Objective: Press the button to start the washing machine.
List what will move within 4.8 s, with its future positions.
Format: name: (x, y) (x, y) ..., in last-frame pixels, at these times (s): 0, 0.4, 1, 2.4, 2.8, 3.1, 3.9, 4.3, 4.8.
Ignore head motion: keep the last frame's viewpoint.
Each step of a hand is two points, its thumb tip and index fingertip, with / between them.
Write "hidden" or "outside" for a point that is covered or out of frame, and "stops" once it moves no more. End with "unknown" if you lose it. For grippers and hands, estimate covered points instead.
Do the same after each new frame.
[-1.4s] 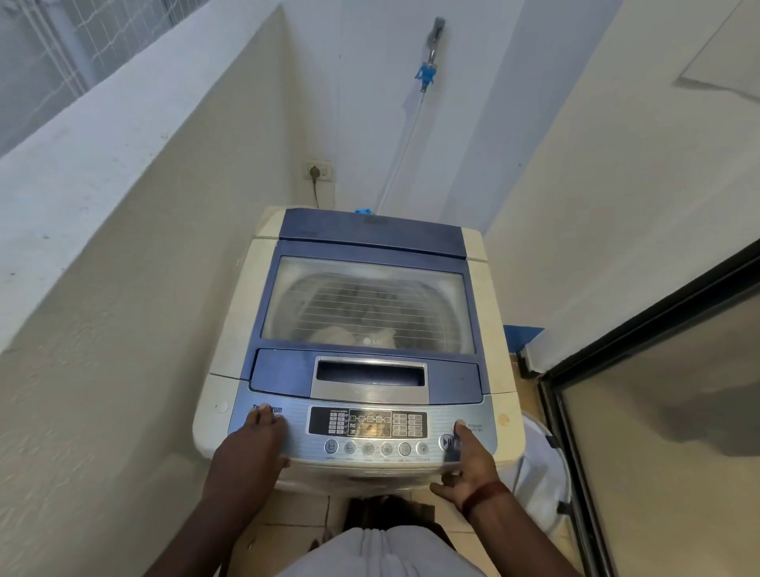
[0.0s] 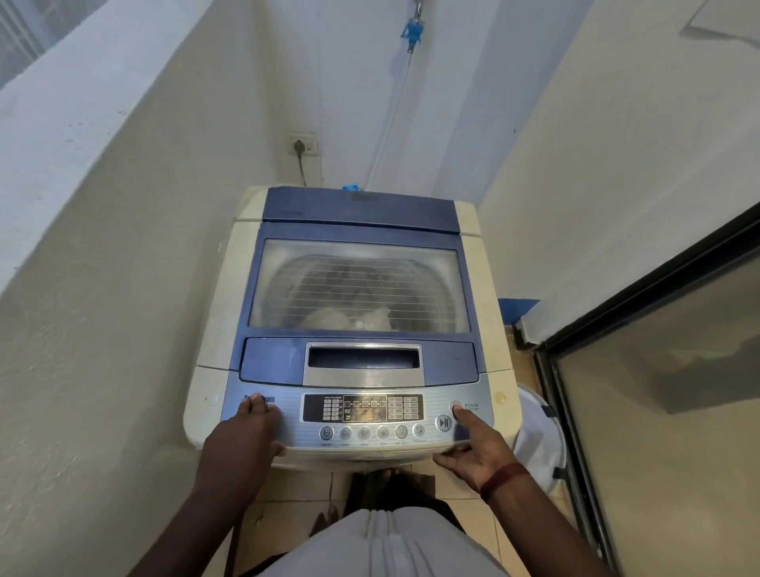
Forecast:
right hand: (442, 412)/(443, 418) (447, 408)/(445, 419) (444, 406)/(438, 426) (455, 440)/(452, 411) (449, 458)/(454, 413) (456, 465)/(457, 406) (375, 480)/(343, 430) (366, 475)/(347, 421) (408, 410)/(402, 425)

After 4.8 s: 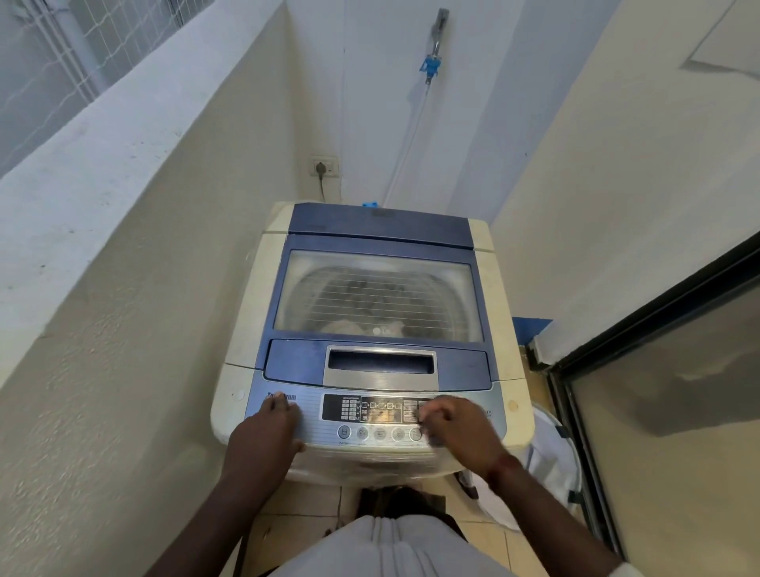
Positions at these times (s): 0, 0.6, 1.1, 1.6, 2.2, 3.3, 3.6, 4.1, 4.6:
left hand: (303, 443)/(295, 412) (302, 441)/(295, 416) (298, 452)/(292, 430) (304, 442)/(293, 406) (304, 439)/(298, 414) (298, 451)/(296, 435) (311, 440)/(305, 421) (326, 424)/(298, 404) (327, 437)/(303, 397)
right hand: (423, 410)/(418, 425) (475, 401)/(472, 410) (456, 416)/(460, 440) (364, 431)/(366, 466) (375, 431)/(377, 472) (459, 423)/(459, 449) (467, 411)/(468, 446) (444, 427)/(472, 385) (443, 427)/(470, 384)

